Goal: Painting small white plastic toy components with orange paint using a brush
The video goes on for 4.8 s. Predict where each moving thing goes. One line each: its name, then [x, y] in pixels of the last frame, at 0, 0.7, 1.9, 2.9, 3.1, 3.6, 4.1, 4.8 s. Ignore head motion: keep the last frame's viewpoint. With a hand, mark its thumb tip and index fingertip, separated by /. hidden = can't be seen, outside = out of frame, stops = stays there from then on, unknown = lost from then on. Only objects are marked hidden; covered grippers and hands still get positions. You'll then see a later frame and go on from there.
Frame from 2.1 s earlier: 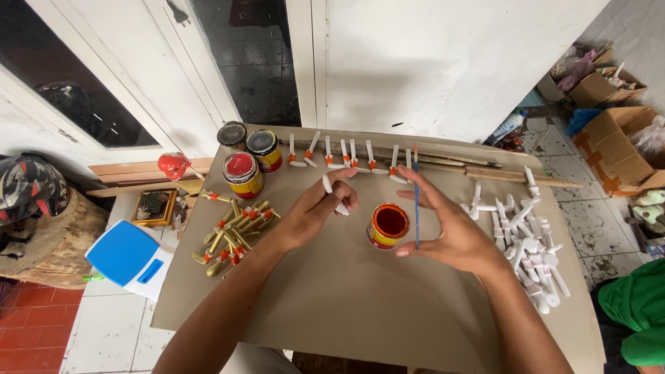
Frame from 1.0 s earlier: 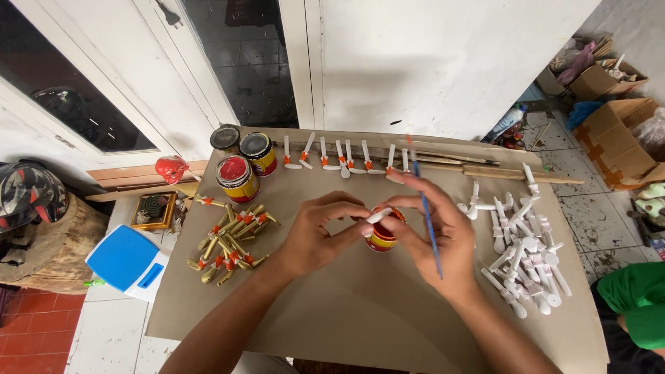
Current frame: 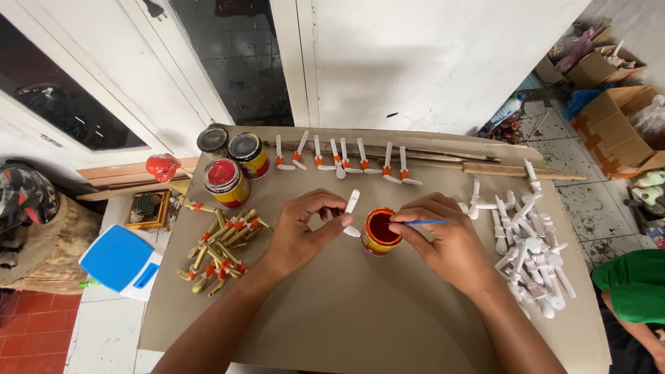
white plastic toy leg: [349, 214] [345, 212] [343, 216] [340, 215] [335, 212] stops
thin blue paintbrush: [418, 222] [459, 217] [433, 288] [441, 267] [445, 251] [436, 255] [436, 254] [441, 256]
left hand: [351, 216]/[350, 212] [348, 214]/[346, 208] [346, 220]/[340, 218] [345, 216]/[346, 217] [341, 212]/[343, 215] stops
right hand: [396, 223]/[393, 222] [427, 220]/[419, 220] [393, 274]/[402, 272] [399, 257]/[407, 253] [405, 243]/[408, 241] [396, 249]/[398, 248] [398, 250]/[401, 248] [399, 252]/[404, 252]

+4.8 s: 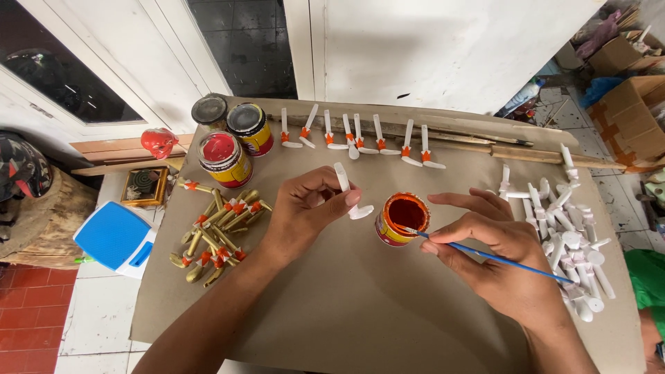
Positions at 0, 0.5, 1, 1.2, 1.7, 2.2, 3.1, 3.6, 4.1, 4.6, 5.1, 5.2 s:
white plastic toy leg: [348, 193] [348, 193] [349, 192] [357, 203] [362, 213] [361, 212] [366, 217] stops
thin blue paintbrush: [482, 255] [469, 245] [481, 255] [479, 286] [465, 294] [482, 280] [467, 292] [464, 294] stops
left hand: [357, 194]/[354, 200] [356, 194]/[352, 201] [358, 196]/[357, 201] [365, 205]/[367, 207] [373, 218]/[363, 228] [372, 218]/[360, 228] [377, 221]/[357, 235] stops
right hand: [428, 247]/[435, 248] [418, 237]/[424, 237] [426, 244]/[431, 243] [433, 276]/[438, 275] [422, 278]/[426, 277] [430, 268]/[445, 267] [414, 271]/[424, 274] [409, 268]/[421, 275] stops

